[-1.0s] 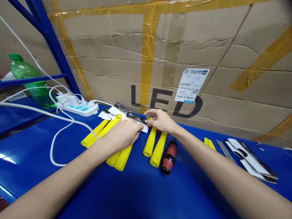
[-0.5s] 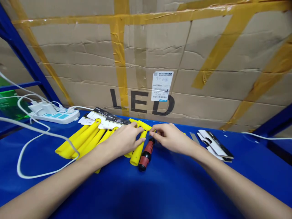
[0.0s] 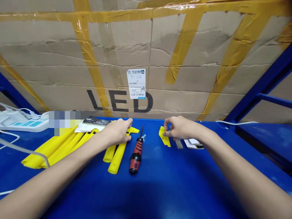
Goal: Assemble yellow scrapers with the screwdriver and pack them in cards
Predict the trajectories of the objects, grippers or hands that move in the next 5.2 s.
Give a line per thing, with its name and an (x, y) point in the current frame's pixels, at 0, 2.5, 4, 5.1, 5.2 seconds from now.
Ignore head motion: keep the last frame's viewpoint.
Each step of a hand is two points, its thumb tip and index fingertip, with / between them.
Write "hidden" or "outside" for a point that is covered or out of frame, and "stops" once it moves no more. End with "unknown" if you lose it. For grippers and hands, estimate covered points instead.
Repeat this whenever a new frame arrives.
yellow scraper handle: (120, 152) (149, 153) (141, 132) stops
metal scraper blade: (179, 144) hidden (169, 128) (156, 131) (156, 132)
right hand: (165, 134)/(167, 131) (164, 133)/(167, 131) (169, 132)/(172, 129) (153, 131)/(155, 123) (153, 134)/(154, 126)

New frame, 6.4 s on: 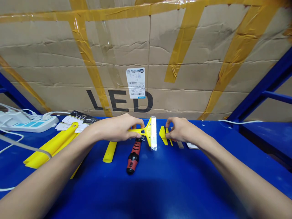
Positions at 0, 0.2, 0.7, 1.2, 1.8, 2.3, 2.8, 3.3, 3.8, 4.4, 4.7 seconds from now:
yellow scraper handle: (139, 131) (138, 132) (138, 132) (137, 129) (138, 128) (140, 128) (126, 122) (125, 125) (129, 128) (126, 127) (123, 124)
metal scraper blade: (154, 133) (154, 133) (154, 134) (151, 131) (157, 130) (157, 129) (142, 124) (140, 127) (144, 135) (140, 131) (136, 127)
yellow clamp plate: (169, 137) (170, 137) (168, 124) (163, 124) (152, 127) (152, 129) (137, 123) (136, 127) (139, 132) (136, 131) (132, 126)
left hand: (143, 135)/(143, 132) (143, 135)/(143, 131) (142, 136)/(142, 132) (141, 133)/(141, 128) (143, 132)/(143, 129) (151, 133)/(137, 135) (136, 126)/(121, 127) (134, 129)/(122, 131) (140, 134)/(125, 133) (135, 133)/(121, 133) (129, 130)/(117, 128)
right hand: (167, 137)/(165, 129) (170, 136)/(167, 133) (164, 124)/(171, 124) (159, 123)/(162, 119) (147, 128)/(153, 124) (148, 131)/(153, 127) (152, 133)/(152, 133) (152, 136)/(149, 138) (148, 127)/(146, 134) (154, 125)/(155, 125) (151, 139)/(147, 140)

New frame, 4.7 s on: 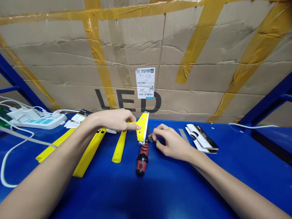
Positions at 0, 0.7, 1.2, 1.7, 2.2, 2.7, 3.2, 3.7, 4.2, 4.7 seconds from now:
yellow scraper handle: (133, 124) (134, 127) (138, 127) (136, 126) (144, 127) (150, 127) (152, 128) (162, 129) (133, 146) (129, 147)
metal scraper blade: (146, 128) (148, 132) (152, 127) (151, 124) (159, 130) (169, 129) (172, 130) (173, 131) hidden hidden
yellow clamp plate: (142, 127) (144, 131) (148, 130) (147, 126) (155, 129) (164, 125) (166, 126) (168, 129) hidden hidden
left hand: (139, 131)/(127, 128) (143, 132)/(129, 133) (149, 133)/(133, 134) (148, 132)/(134, 134) (157, 132)/(144, 133) (157, 139)/(167, 133) (157, 136)/(171, 132) (156, 133)/(172, 136) (156, 133)/(156, 122) (144, 129)/(143, 119)
right hand: (160, 141)/(156, 142) (158, 139)/(157, 140) (155, 137)/(155, 144) (157, 139)/(154, 146) (154, 131)/(155, 131) (163, 124)/(164, 126) (165, 125)/(167, 126) (165, 127)/(168, 129) (165, 131)/(165, 133) (158, 139)/(151, 137)

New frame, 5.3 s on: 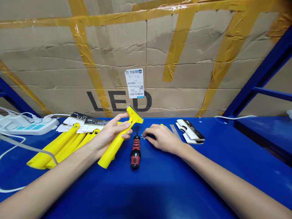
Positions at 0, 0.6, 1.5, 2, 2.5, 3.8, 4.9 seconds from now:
yellow scraper handle: (118, 142) (118, 144) (123, 144) (120, 145) (121, 144) (118, 141) (123, 148)
left hand: (132, 124)/(131, 115) (133, 126)/(132, 117) (141, 129)/(140, 120) (137, 128)/(139, 119) (138, 128)/(139, 119) (131, 124)/(129, 115) (141, 129)/(141, 120)
right hand: (148, 137)/(144, 137) (152, 131)/(153, 130) (155, 127)/(155, 129) (153, 125)/(156, 126) (150, 126)/(151, 117) (151, 137)/(147, 134) (151, 123)/(153, 118)

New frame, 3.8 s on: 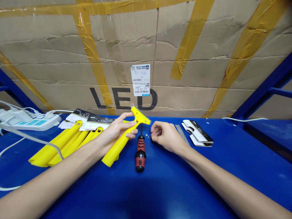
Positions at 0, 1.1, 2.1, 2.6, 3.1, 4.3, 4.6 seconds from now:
yellow scraper handle: (123, 141) (129, 149) (130, 153) (127, 147) (120, 135) (122, 152) (122, 152)
metal scraper blade: hidden (154, 118) (156, 117) (154, 119) (136, 105) (138, 117) (139, 117)
red and black screwdriver: (141, 153) (141, 153) (141, 153) (141, 153) (144, 149) (188, 134) (188, 134)
small silver screw: hidden (159, 130) (162, 136) (156, 130) (141, 113) (144, 127) (145, 126)
small silver screw: hidden hidden hidden (148, 119) (131, 107) (135, 120) (135, 120)
left hand: (137, 123)/(135, 114) (148, 130)/(147, 120) (151, 138)/(150, 128) (144, 130)/(145, 121) (131, 117)/(131, 108) (139, 130)/(132, 122) (138, 130)/(132, 123)
right hand: (157, 137)/(152, 134) (159, 123)/(161, 118) (153, 128)/(155, 113) (156, 119)/(160, 116) (134, 153)/(141, 154) (182, 137)/(182, 131) (182, 138)/(182, 132)

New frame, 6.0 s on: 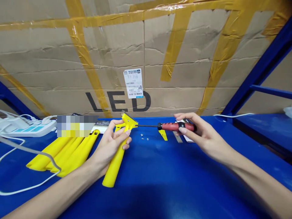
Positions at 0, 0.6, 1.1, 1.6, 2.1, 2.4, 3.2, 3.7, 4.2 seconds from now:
right hand: (179, 125)/(177, 121) (179, 125)/(176, 124) (178, 126)/(176, 125) (180, 123)/(178, 125) (178, 126)/(178, 123) (179, 125)/(178, 121) (180, 125)/(178, 125) (186, 116)/(183, 121) (180, 124)/(179, 125)

